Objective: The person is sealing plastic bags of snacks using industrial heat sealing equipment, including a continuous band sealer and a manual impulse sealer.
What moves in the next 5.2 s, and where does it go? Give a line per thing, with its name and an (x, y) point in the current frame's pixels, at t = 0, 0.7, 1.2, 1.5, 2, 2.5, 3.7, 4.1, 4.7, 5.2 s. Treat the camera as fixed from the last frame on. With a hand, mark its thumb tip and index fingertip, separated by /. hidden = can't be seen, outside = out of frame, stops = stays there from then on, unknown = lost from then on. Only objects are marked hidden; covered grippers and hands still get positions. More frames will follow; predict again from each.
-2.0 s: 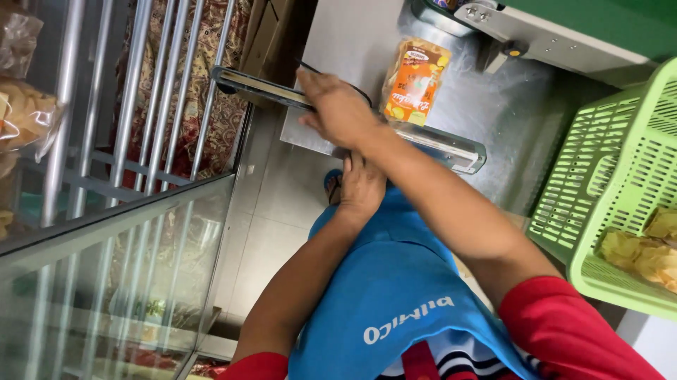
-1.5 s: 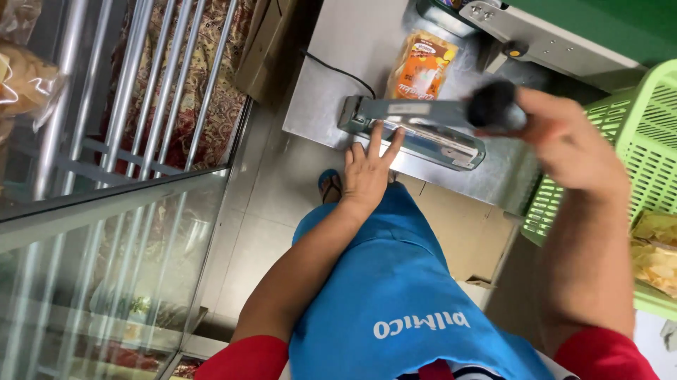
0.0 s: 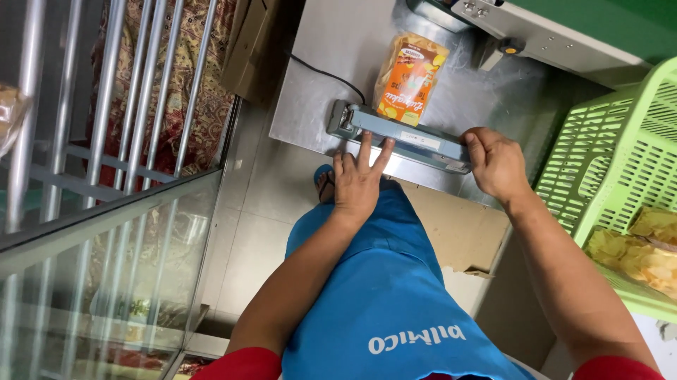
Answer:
orange-labeled bag of chips: (409, 79) (409, 79) (409, 79) (409, 79) (409, 79) (409, 79) (420, 80) (419, 76) (368, 24) outside
blue-gray impulse sealer lever with black knob: (415, 138) (415, 140) (414, 140) (413, 140) (414, 136) (321, 73) (281, 103) stops
left hand: (370, 165)/(392, 141) (368, 164)/(392, 142) (367, 166)/(391, 143) (365, 166)/(390, 143) (366, 165)/(391, 141) (368, 161)/(389, 140) (431, 83)/(411, 58) (428, 81)/(409, 57) (389, 39)/outside outside
right hand: (467, 135)/(463, 135) (474, 134)/(465, 139) (485, 134)/(470, 141) (488, 135)/(471, 143) (488, 136)/(475, 144) (343, 123)/(323, 52) (407, 148)/(404, 136) (413, 139)/(405, 133) (432, 149)/(428, 146) (428, 172)/(427, 162)

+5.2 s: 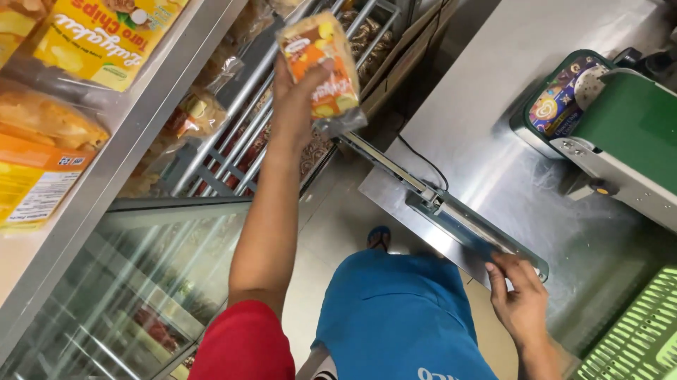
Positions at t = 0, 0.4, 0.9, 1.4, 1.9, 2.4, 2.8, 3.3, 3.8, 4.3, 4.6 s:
orange-labeled bag of chips: (320, 70) (322, 17) outside outside hidden hidden hidden outside stops
left hand: (330, 67)/(301, 42) outside outside outside outside (548, 121)/(559, 110) outside outside outside outside outside
right hand: (490, 266)/(491, 257) (492, 275)/(494, 265) (547, 282)/(545, 277) (555, 278)/(554, 275) (582, 266)/(580, 269) outside outside outside (670, 150)/outside (672, 151)/outside (664, 156)/outside

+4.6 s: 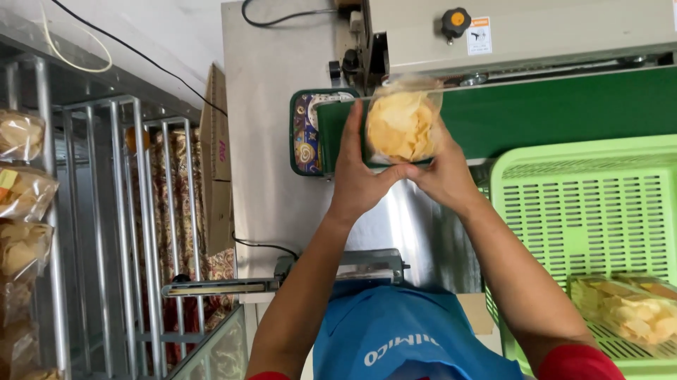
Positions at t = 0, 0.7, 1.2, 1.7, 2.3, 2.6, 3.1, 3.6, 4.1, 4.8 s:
orange-labeled bag of chips: (403, 122) (400, 131) (395, 135) (390, 146) (399, 135) (392, 123) (392, 120) (396, 127) (387, 131) (379, 123)
left hand: (417, 175)/(356, 105) (407, 169)/(363, 119) (399, 166)/(366, 128) (402, 191)/(349, 127) (392, 180)/(355, 108) (399, 174)/(352, 116) (401, 160)/(350, 111) (395, 154)/(370, 127) (384, 145)/(375, 134) (378, 138)/(373, 136)
right hand: (391, 168)/(419, 105) (391, 172)/(425, 110) (398, 172)/(423, 120) (400, 167)/(415, 132) (395, 183)/(414, 104) (388, 173)/(417, 97) (390, 160)/(420, 107) (411, 153)/(421, 117) (405, 144)/(403, 133) (398, 139)/(402, 133)

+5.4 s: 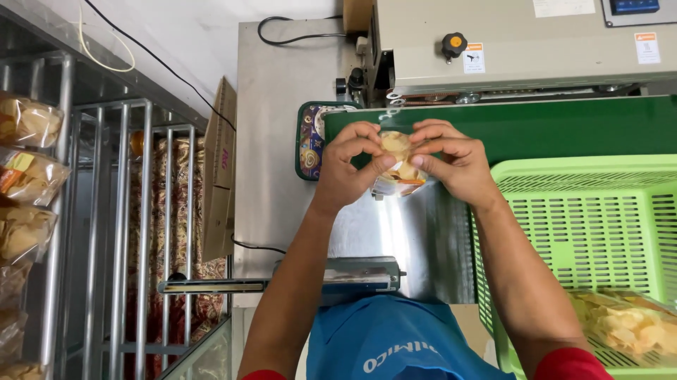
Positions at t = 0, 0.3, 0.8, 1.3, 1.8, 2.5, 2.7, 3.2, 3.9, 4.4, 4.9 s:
orange-labeled bag of chips: (399, 164) (399, 161) (411, 161) (408, 161) (409, 159) (411, 164) (414, 163) (407, 158) (415, 164) (414, 159) (413, 159)
left hand: (397, 163)/(384, 160) (385, 151)/(382, 129) (404, 146)/(394, 138) (412, 161)/(393, 157) (414, 164)/(398, 149) (406, 164)/(405, 160) (410, 159)/(406, 155) (396, 163)/(394, 165) (417, 157)/(407, 156) (410, 146)/(402, 139) (407, 144)/(405, 133)
right hand: (410, 162)/(413, 155) (411, 166)/(413, 155) (418, 154)/(424, 144) (419, 146)/(425, 141) (419, 150)/(459, 102) (418, 162)/(442, 118) (422, 159)/(442, 119) (419, 158)/(440, 120) (424, 156)/(441, 118) (423, 145)/(433, 122) (424, 146)/(430, 132)

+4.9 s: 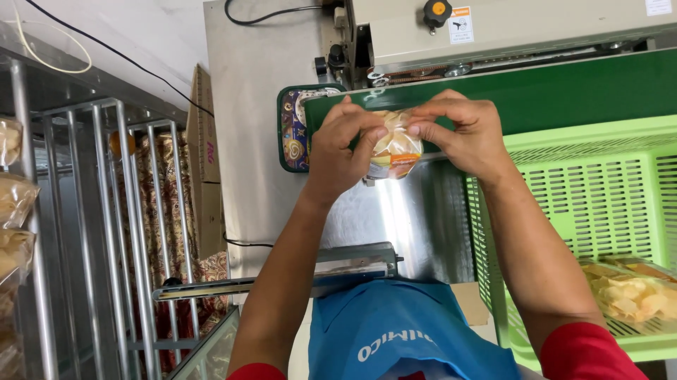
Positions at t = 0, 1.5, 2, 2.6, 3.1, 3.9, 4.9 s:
orange-labeled bag of chips: (395, 145) (410, 149) (406, 150) (401, 165) (351, 228) (314, 224) (310, 234)
left hand: (387, 129)/(383, 117) (403, 140)/(399, 141) (399, 142)/(399, 138) (395, 162)/(391, 151) (339, 221)/(338, 220) (312, 259)/(309, 259) (318, 296)/(314, 280)
right hand: (407, 128)/(411, 113) (417, 136)/(416, 137) (426, 136)/(421, 139) (422, 156)/(423, 156) (363, 220)/(359, 221) (333, 261)/(325, 260) (328, 280)/(326, 276)

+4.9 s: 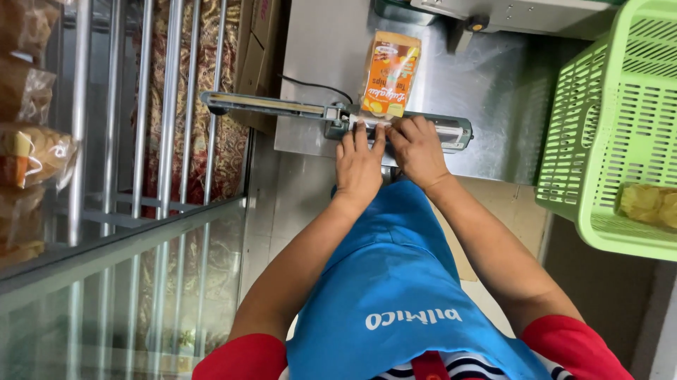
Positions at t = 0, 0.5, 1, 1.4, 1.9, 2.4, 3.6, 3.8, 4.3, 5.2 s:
blue-gray impulse sealer lever with black knob: (269, 106) (269, 106) (269, 106) (254, 107) (400, 119) (400, 118) (399, 122) (397, 122) (399, 121) (398, 109)
left hand: (376, 152)/(380, 127) (372, 156)/(381, 127) (368, 160)/(380, 128) (371, 161)/(380, 142) (368, 160)/(381, 129) (375, 163)/(383, 129) (383, 164)/(384, 134) (383, 163)/(384, 133) (380, 160)/(384, 132) (366, 157)/(380, 126)
right hand: (392, 136)/(389, 134) (378, 66)/(386, 27) (382, 59)/(384, 26) (289, 124)/(272, 94) (480, 93)/(448, 103) (439, 112)/(453, 122) (436, 106)/(442, 122) (436, 106)/(441, 122) (436, 104)/(440, 121) (473, 53)/(456, 53)

